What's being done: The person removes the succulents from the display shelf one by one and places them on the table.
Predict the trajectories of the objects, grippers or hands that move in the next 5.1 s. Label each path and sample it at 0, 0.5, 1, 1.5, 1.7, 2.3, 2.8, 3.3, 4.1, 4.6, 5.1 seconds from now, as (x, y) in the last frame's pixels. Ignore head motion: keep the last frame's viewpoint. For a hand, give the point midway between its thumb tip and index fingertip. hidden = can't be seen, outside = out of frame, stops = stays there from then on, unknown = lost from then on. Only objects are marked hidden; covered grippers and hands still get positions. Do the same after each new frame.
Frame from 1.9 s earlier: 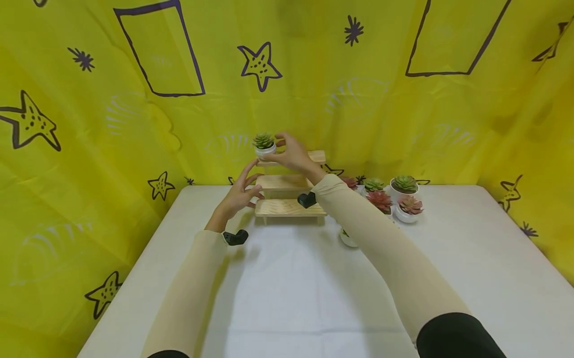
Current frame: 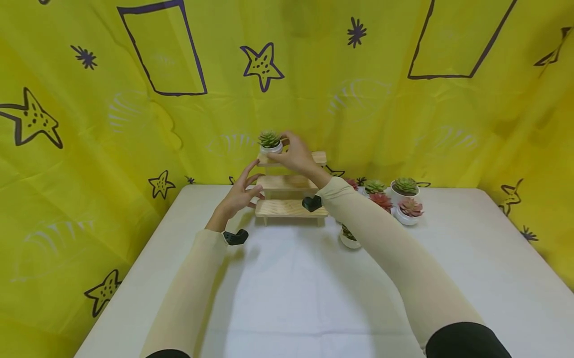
green succulent in white pot: (270, 145) (284, 149) (311, 160) (337, 172) (346, 175) (380, 190) (404, 198) (410, 209) (416, 227) stops
right hand: (276, 147) (290, 152) (317, 164) (345, 175) (354, 178) (391, 192) (412, 203) (419, 212) (424, 231) stops

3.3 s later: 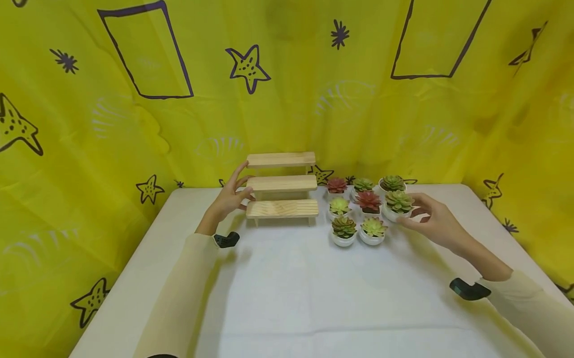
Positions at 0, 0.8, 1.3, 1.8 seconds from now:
green succulent in white pot: (397, 206) (403, 224) stops
right hand: (405, 208) (411, 227) stops

